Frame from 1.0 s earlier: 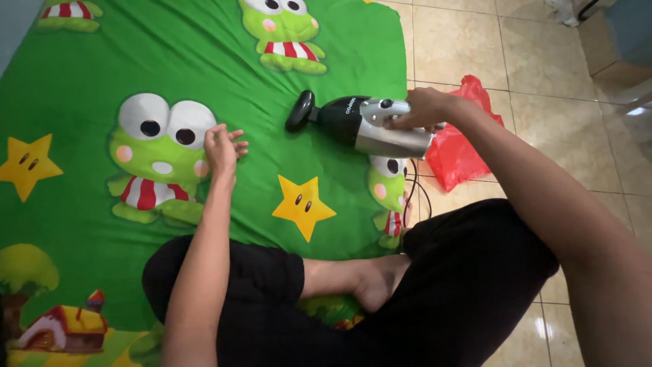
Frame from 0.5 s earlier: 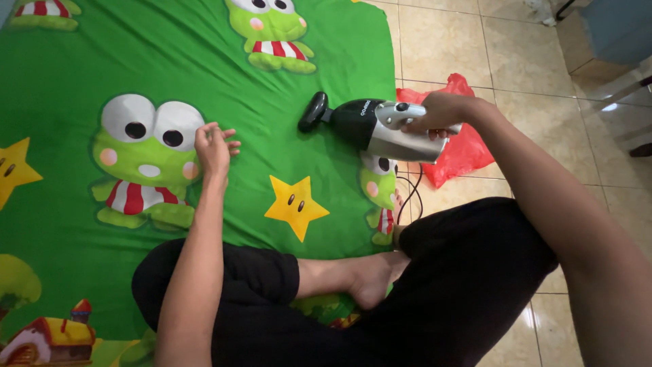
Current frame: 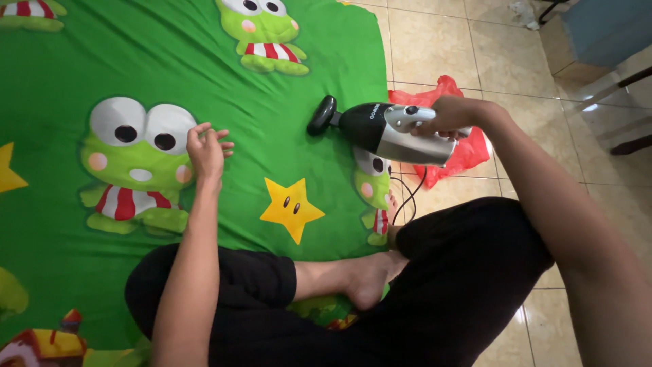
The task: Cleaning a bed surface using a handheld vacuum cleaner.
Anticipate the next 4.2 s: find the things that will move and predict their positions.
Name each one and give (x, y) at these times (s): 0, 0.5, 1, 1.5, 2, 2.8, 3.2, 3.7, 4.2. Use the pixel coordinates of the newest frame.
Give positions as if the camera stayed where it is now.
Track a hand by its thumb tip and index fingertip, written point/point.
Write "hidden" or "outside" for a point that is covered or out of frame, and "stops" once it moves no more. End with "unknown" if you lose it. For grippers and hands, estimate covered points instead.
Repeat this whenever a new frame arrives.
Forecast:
black and silver handheld vacuum cleaner: (387, 131) (412, 137) (425, 143) (460, 142) (359, 143) (243, 126) (173, 116) (120, 111) (89, 109)
left hand: (211, 131)/(209, 124) (214, 131)/(213, 123) (208, 132)/(207, 123) (210, 124)/(212, 117) (347, 172)/(353, 172) (218, 146)/(244, 130) (139, 144)/(173, 124) (134, 134)/(133, 121) (113, 146)/(101, 121)
right hand: (417, 135)/(433, 136) (442, 143)/(462, 148) (456, 150)/(479, 156) (489, 140)/(504, 142) (400, 147)/(400, 135) (300, 150)/(295, 109) (312, 174)/(304, 137) (324, 179)/(321, 146) (328, 191)/(323, 163)

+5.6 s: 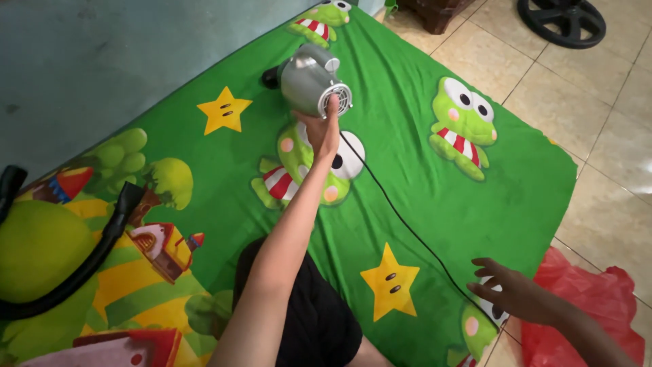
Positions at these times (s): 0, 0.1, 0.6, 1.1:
black and silver handheld vacuum cleaner: (309, 82) (311, 78) (302, 63) (297, 62)
left hand: (335, 98)/(291, 109) (337, 94)/(292, 105) (325, 84)/(290, 90) (320, 84)/(286, 82)
right hand: (469, 286)/(475, 266) (471, 286)/(478, 267) (481, 304)/(484, 286) (490, 310)/(488, 292)

